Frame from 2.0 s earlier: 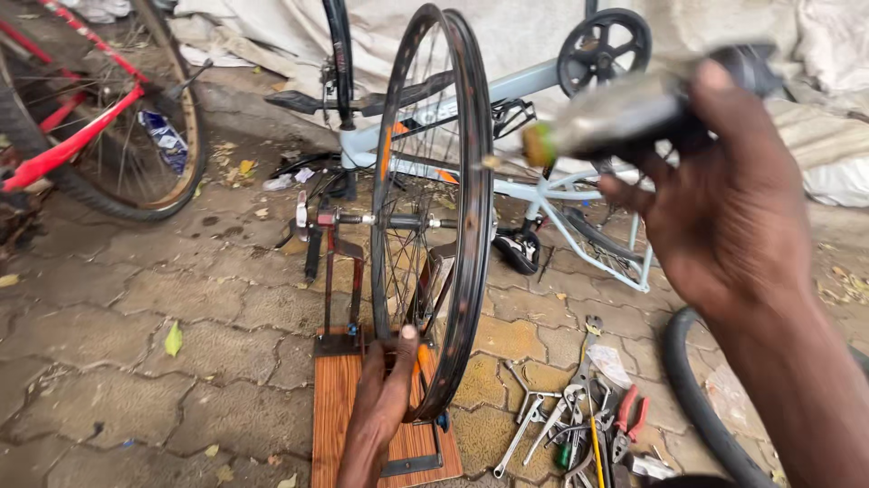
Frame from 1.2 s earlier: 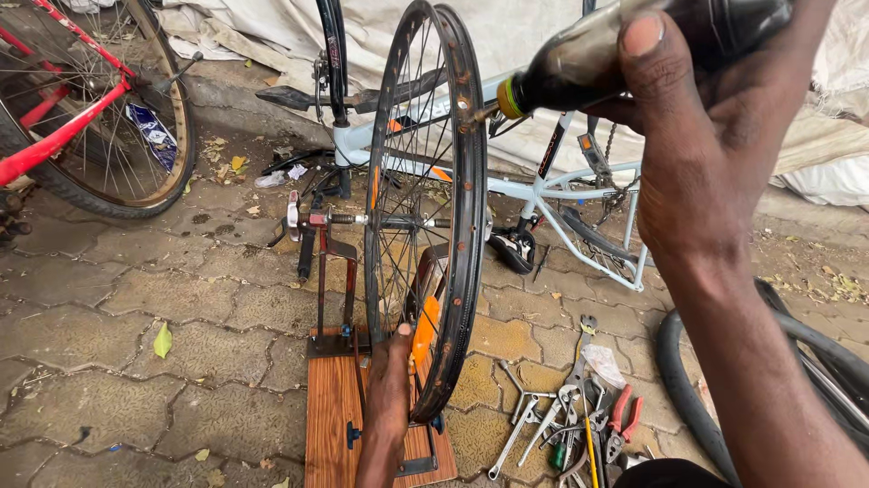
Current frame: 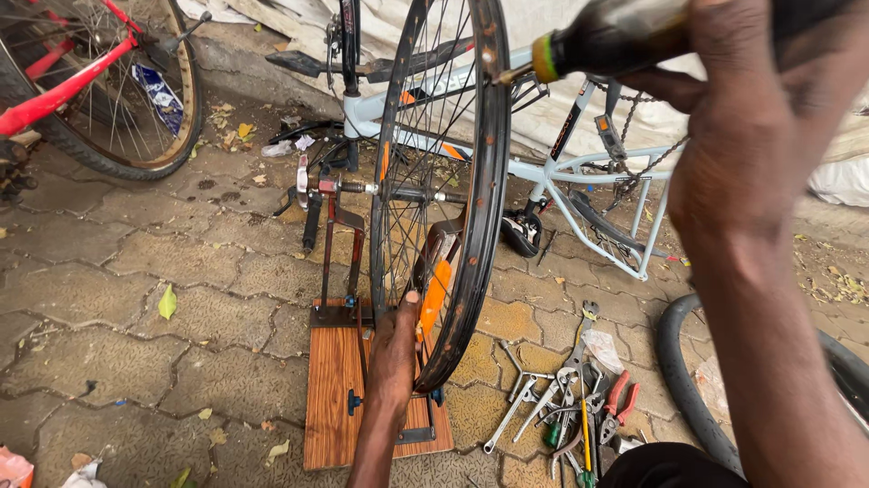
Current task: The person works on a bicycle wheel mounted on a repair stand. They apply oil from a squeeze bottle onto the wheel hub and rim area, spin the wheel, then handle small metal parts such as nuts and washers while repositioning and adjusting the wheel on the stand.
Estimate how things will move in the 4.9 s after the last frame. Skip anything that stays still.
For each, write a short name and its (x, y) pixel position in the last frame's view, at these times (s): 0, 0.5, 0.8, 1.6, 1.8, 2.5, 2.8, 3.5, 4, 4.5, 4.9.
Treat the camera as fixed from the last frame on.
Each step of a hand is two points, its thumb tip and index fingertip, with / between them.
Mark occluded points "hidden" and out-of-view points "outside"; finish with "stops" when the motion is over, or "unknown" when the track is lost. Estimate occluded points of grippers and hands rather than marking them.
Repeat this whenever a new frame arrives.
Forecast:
dark oil squeeze bottle: (672, 20) (656, 50) (658, 62) (645, 76) (650, 78) (646, 91) (632, 102) (646, 78) (673, 61) (654, 66) (653, 79)
black spoked bicycle wheel without tire: (437, 191) (443, 191) (446, 190) (452, 191) stops
left hand: (409, 299)/(412, 319) (416, 293)/(422, 313) (420, 291)/(426, 315) (438, 312)/(437, 321) (444, 304)/(442, 315) (415, 294)/(385, 300) (436, 295)/(429, 308) (437, 304)/(400, 301) (444, 297)/(423, 309) (446, 295)/(430, 307) (452, 290)/(422, 306)
right hand: (713, 9)/outside (700, 47)/(724, 11) (706, 76)/(688, 33) (690, 77)/(653, 56) (701, 84)/(652, 62) (691, 81)/(651, 58) (671, 80)/(682, 48) (677, 79)/(723, 25) (614, 96)/(722, 18) (611, 117)/(719, 25) (616, 123)/(708, 37)

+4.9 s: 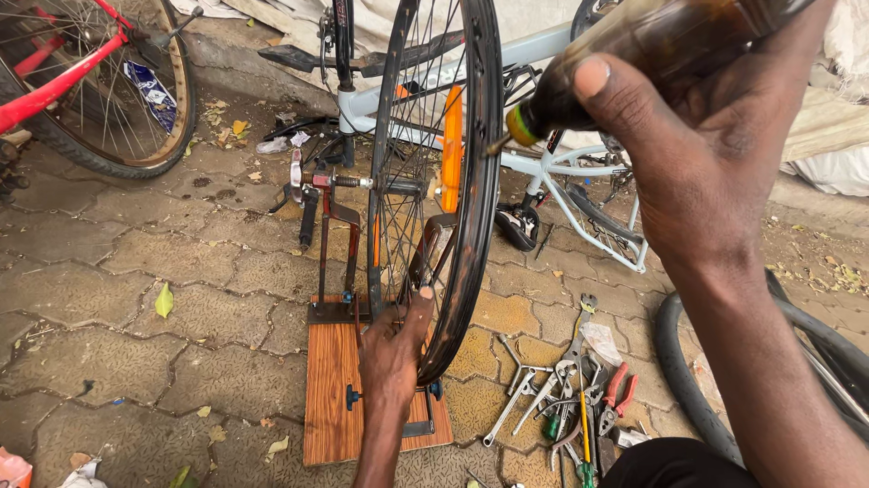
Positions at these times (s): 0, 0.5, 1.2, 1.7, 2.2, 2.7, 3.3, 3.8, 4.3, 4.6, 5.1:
dark oil squeeze bottle: (656, 47) (638, 53) (641, 58) (641, 60) (634, 67) (641, 69) (633, 83) (641, 78) (631, 80) (633, 81) (650, 65)
left hand: (426, 299)/(397, 314) (428, 292)/(411, 316) (423, 303)/(419, 318) (427, 297)/(422, 315) (431, 288)/(427, 310) (434, 285)/(429, 306) (428, 271)/(432, 296) (431, 299)/(412, 307) (434, 288)/(424, 303) (434, 288)/(424, 305) (430, 306)/(404, 302)
right hand: (608, 104)/outside (601, 107)/(704, 14) (611, 101)/(701, 23) (615, 96)/(703, 31) (609, 121)/(698, 30) (620, 113)/(705, 24) (606, 115)/(684, 40) (624, 102)/(695, 36) (615, 106)/(701, 32) (612, 103)/(687, 39) (595, 117)/(721, 4)

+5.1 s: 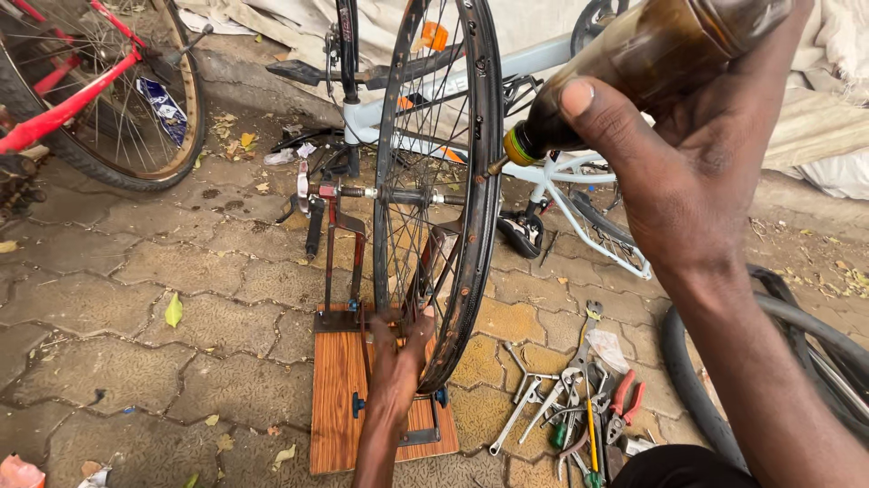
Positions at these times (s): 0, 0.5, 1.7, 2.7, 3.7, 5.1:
dark oil squeeze bottle: (649, 61) (645, 58) (646, 70) (633, 79) hidden (592, 101)
left hand: (427, 317)/(402, 313) (432, 315)/(414, 317) (437, 296)/(432, 309) (441, 288)/(391, 293) (429, 287)/(415, 299) (418, 296)/(418, 330)
right hand: (592, 117)/outside (600, 120)/(730, 6) (608, 104)/(698, 31) (591, 111)/(685, 43) (625, 133)/(675, 104) (609, 91)/(611, 95)

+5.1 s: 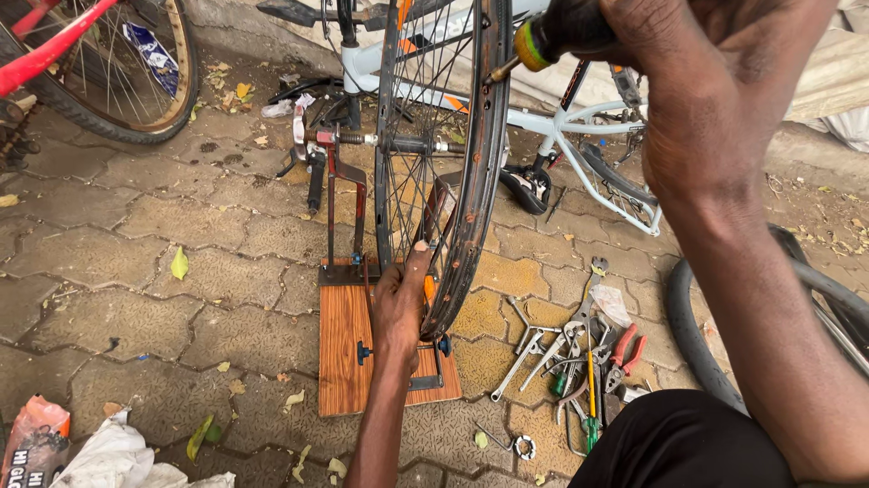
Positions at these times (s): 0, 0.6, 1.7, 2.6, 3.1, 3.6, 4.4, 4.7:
dark oil squeeze bottle: (618, 16) (609, 16) (615, 29) (613, 31) (607, 37) (616, 34) (601, 41) (598, 50)
left hand: (420, 250)/(420, 284) (422, 247)/(423, 279) (420, 256)/(390, 265) (423, 249)/(419, 277) (426, 243)/(423, 270) (402, 254)/(425, 270) (430, 264)/(422, 277) (434, 257)/(430, 277)
right hand: (639, 2)/(640, 8) (637, 7)/outside (646, 27)/(658, 46) (631, 27)/(641, 43) (647, 37)/(648, 59) (641, 29)/(641, 52) (640, 40)/(639, 57) (625, 53)/(639, 41)

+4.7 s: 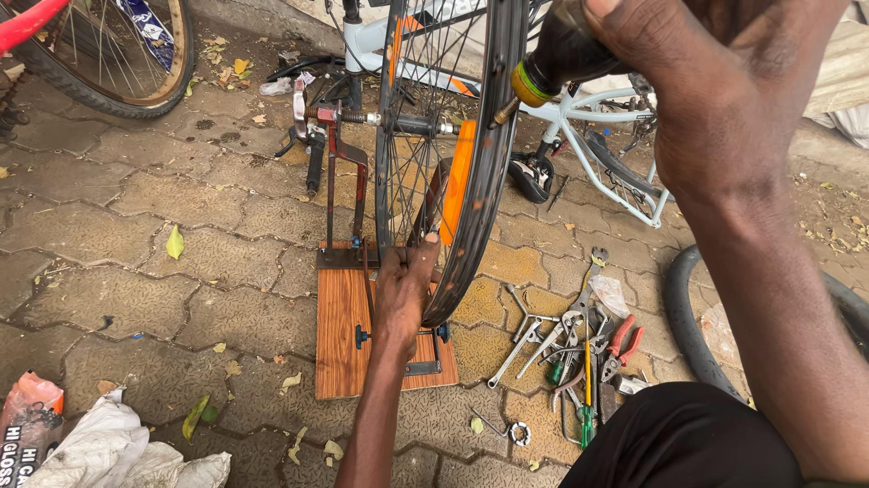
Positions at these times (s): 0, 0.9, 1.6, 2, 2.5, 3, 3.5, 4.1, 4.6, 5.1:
dark oil squeeze bottle: (608, 27) (601, 48) (601, 40) (610, 27) (606, 26) (604, 27) (603, 35) (584, 50) stops
left hand: (432, 242)/(426, 263) (422, 246)/(392, 254) (424, 242)/(409, 260) (423, 240)/(415, 263) (423, 238)/(415, 261) (428, 229)/(419, 258) (414, 231)/(418, 260) (421, 244)/(411, 266) (419, 247)/(413, 266) (425, 239)/(422, 262)
right hand: (637, 31)/(651, 19) (664, 50)/(645, 67) (652, 32)/(627, 24) (651, 24)/(632, 27) (636, 25)/(631, 28) (639, 19)/(632, 28) (625, 37)/(622, 46) (623, 38)/(613, 39) (626, 45)/(613, 44) (638, 46)/(617, 47)

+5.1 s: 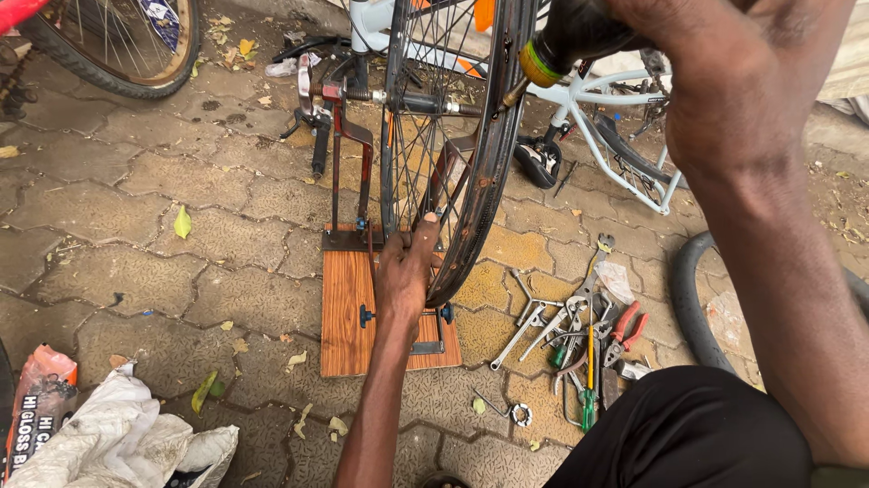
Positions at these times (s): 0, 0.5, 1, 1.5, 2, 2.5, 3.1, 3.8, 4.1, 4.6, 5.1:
left hand: (430, 222)/(428, 246) (413, 212)/(428, 255) (416, 214)/(438, 247) (426, 227)/(413, 244) (431, 219)/(420, 245) (403, 223)/(423, 256) (422, 231)/(417, 251) (421, 228)/(421, 253) (425, 220)/(424, 249) (426, 217)/(426, 250) (427, 228)/(401, 238)

